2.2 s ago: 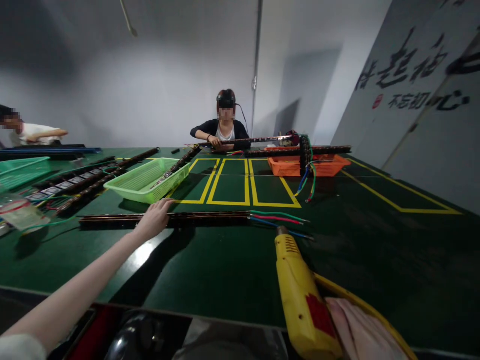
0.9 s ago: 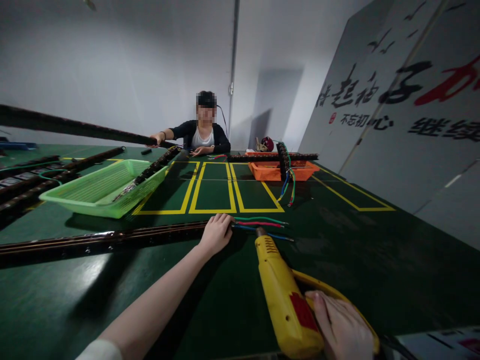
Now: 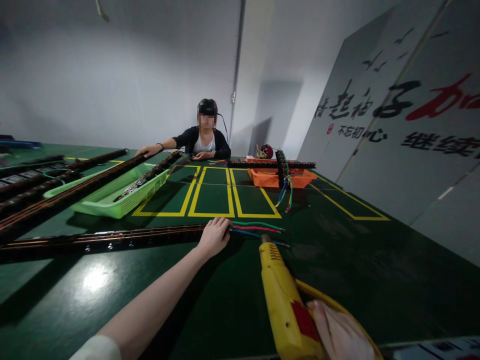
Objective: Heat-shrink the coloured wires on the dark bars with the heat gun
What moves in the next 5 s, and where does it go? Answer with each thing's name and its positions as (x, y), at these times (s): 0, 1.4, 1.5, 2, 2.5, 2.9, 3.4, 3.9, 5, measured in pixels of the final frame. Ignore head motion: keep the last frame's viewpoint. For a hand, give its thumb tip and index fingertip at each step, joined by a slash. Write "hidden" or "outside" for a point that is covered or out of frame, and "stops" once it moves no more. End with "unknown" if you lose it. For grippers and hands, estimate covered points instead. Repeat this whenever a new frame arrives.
yellow heat gun: (287, 300) (297, 294) (299, 295) (255, 288) (226, 290) (255, 295) (264, 296) (213, 293) (270, 295)
left hand: (227, 231)/(232, 226) (227, 231)/(232, 225) (227, 231)/(233, 225) (226, 232)/(232, 226) (224, 226)/(230, 225) (219, 227)/(224, 225) stops
right hand: (324, 323)/(307, 305) (298, 327)/(312, 275) (300, 327)/(316, 275) (250, 331)/(276, 270) (216, 355)/(242, 270) outside/(271, 273) (262, 343)/(283, 277) outside/(230, 268) (272, 341)/(288, 277)

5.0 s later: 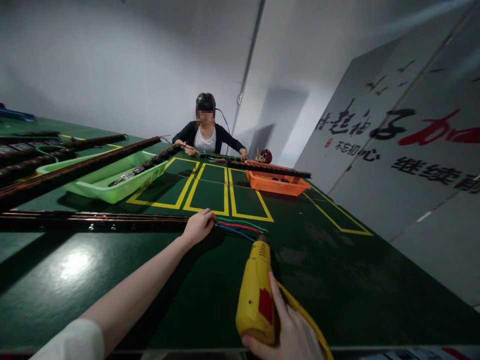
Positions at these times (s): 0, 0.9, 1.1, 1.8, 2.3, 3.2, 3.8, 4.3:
yellow heat gun: (257, 292) (209, 287) (227, 289) (251, 288) (214, 278) (259, 293) (246, 293) (207, 288)
right hand: (254, 334)/(275, 276) (194, 350)/(228, 263) (219, 347)/(246, 267) (241, 322)/(270, 273) (194, 333)/(232, 259) (256, 341)/(276, 276) (236, 335)/(265, 273) (189, 351)/(223, 266)

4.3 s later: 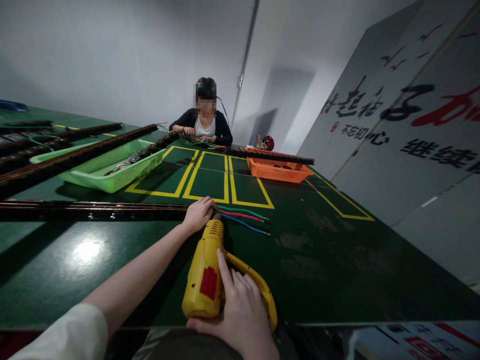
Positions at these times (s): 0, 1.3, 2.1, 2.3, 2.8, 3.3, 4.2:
yellow heat gun: (205, 271) (230, 266) (200, 272) (206, 272) (259, 278) (241, 274) (239, 277)
left hand: (212, 208)/(215, 209) (212, 202)/(214, 200) (211, 203)/(213, 206) (212, 204)/(214, 207) (214, 207)/(215, 211) (218, 207)/(218, 209) (218, 217)/(215, 212)
right hand: (189, 327)/(222, 250) (218, 306)/(250, 247) (182, 331)/(218, 249) (192, 332)/(224, 250) (255, 314)/(279, 260) (232, 316)/(262, 257) (233, 326)/(259, 257)

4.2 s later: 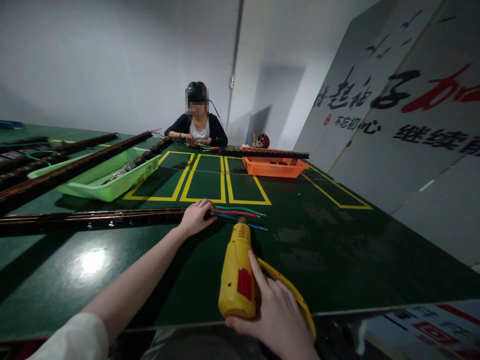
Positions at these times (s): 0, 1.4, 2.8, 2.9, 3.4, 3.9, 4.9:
yellow heat gun: (238, 273) (208, 271) (205, 271) (204, 270) (235, 273) (262, 272) (206, 260)
dark bar with green, red and blue wires: (109, 219) (107, 220) (108, 220) (108, 220) (103, 220) (108, 220) (128, 217)
left hand: (216, 218)/(212, 212) (213, 207)/(214, 211) stops
right hand: (234, 321)/(256, 252) (196, 332)/(224, 248) (191, 328)/(221, 250) (190, 328)/(220, 250) (232, 325)/(251, 253) (259, 305)/(280, 254) (186, 315)/(221, 242)

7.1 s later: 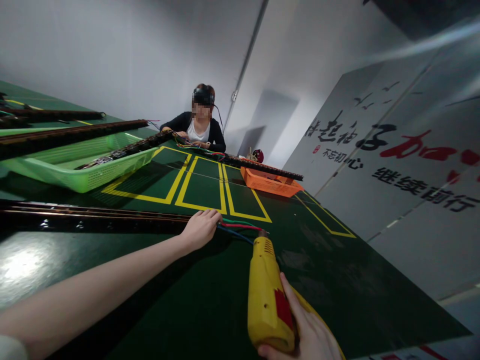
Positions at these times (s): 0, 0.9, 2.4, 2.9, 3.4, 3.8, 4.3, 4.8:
yellow heat gun: (268, 293) (217, 297) (222, 299) (235, 296) (248, 294) (206, 296) (245, 286) (242, 279)
dark bar with green, red and blue wires: (105, 220) (114, 221) (108, 221) (110, 221) (112, 220) (111, 221) (117, 221) (117, 221)
left hand: (216, 223)/(221, 223) (215, 223)/(223, 223) (215, 223)/(223, 223) (221, 221)/(223, 219) (222, 217)/(220, 223) stops
right hand: (270, 342)/(286, 276) outside/(246, 274) (237, 330)/(249, 277) unknown

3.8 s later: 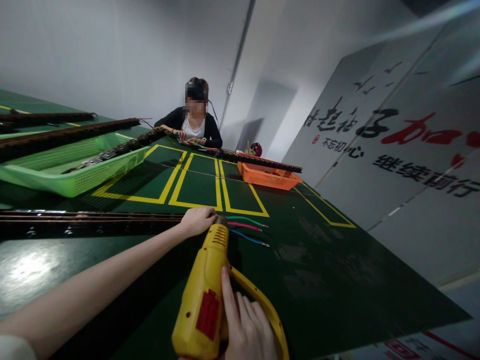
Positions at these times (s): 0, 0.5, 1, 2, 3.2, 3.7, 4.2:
yellow heat gun: (204, 292) (244, 280) (241, 274) (246, 271) (193, 296) (187, 275) (187, 275)
dark bar with green, red and blue wires: (101, 224) (107, 224) (107, 224) (104, 225) (107, 224) (115, 221) (141, 218)
left hand: (216, 214)/(215, 217) (217, 216)/(215, 218) (220, 215)/(215, 219) (219, 206)/(215, 218) (218, 204)/(218, 212) (206, 222)/(208, 218) (209, 220)/(209, 218)
right hand: outside/(231, 269) (230, 325)/(265, 262) (226, 312)/(263, 257) (236, 308)/(268, 255) (236, 328)/(222, 281) (237, 283)/(231, 253) (257, 172)/(252, 175)

